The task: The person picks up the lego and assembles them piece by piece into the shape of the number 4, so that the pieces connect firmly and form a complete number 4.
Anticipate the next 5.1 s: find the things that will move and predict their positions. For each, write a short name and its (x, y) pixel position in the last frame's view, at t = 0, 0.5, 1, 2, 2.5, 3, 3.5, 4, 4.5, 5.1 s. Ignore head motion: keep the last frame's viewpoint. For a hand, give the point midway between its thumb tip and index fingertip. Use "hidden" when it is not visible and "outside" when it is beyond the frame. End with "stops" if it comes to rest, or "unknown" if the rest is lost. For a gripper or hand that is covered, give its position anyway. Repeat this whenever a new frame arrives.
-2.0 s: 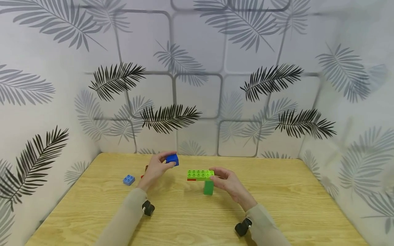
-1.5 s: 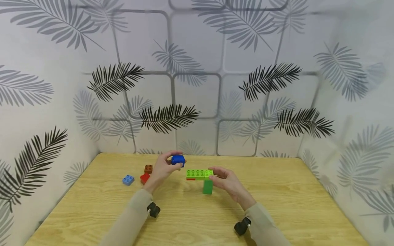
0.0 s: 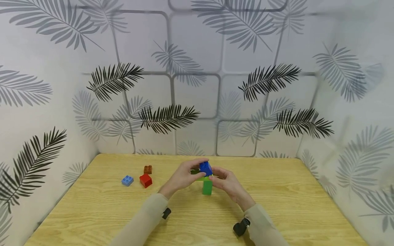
left hand: (208, 163) (209, 163) (210, 164) (209, 164) (200, 164) (191, 164) (178, 167) (162, 170) (155, 173) (155, 176)
right hand: (209, 168) (210, 169) (211, 166) (208, 160) stops

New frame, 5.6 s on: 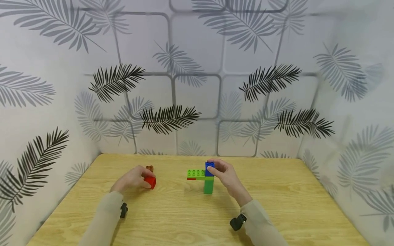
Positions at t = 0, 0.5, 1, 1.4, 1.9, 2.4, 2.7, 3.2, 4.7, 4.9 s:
red lego brick: (150, 182) (159, 170) (168, 164) (175, 163) (186, 165) (191, 167) stops
left hand: (158, 177) (168, 166) (177, 160) (181, 158) (189, 160) (194, 162) (194, 164) (195, 167) (189, 161) (183, 158)

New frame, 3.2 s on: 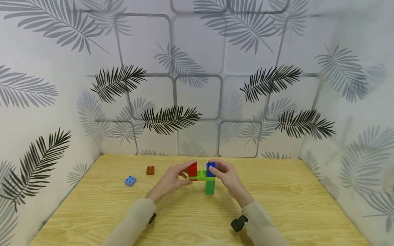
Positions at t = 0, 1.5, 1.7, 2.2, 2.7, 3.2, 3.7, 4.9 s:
brown lego piece: (150, 170) (150, 170) (150, 170) (150, 170) (150, 170) (152, 167) hidden (179, 163)
left hand: (196, 167) (191, 162) (184, 159) (170, 161) (159, 162) (159, 165) (160, 173) (184, 158)

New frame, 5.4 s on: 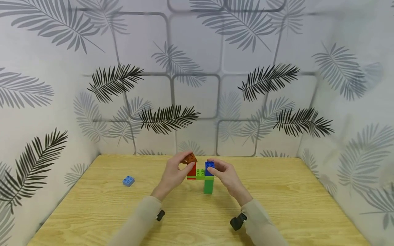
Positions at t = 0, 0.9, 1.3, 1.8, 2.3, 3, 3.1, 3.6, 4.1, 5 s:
brown lego piece: (190, 158) (207, 162) stops
left hand: (196, 155) (209, 158) (210, 158) (210, 158) (211, 158) (212, 160) (211, 161) (211, 162) (209, 161) (168, 153)

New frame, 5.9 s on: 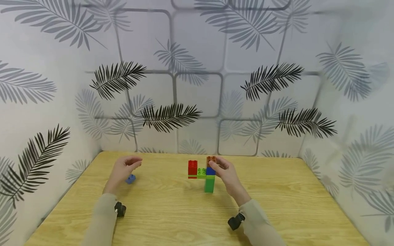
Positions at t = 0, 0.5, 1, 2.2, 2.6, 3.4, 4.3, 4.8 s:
light blue lego piece: (131, 179) (131, 179) (130, 177) (150, 168) (161, 162) (173, 156) (184, 159) (190, 162)
left hand: (148, 158) (141, 165) (140, 172) (158, 162) (168, 158) (178, 152) (190, 155) (194, 157)

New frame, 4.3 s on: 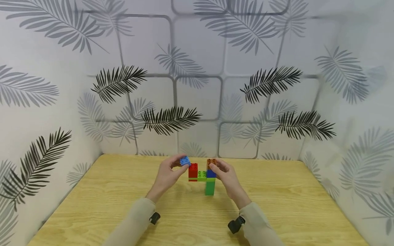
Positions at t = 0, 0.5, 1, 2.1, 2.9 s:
light blue lego piece: (185, 161) (190, 164) (193, 163) (193, 165) (192, 158)

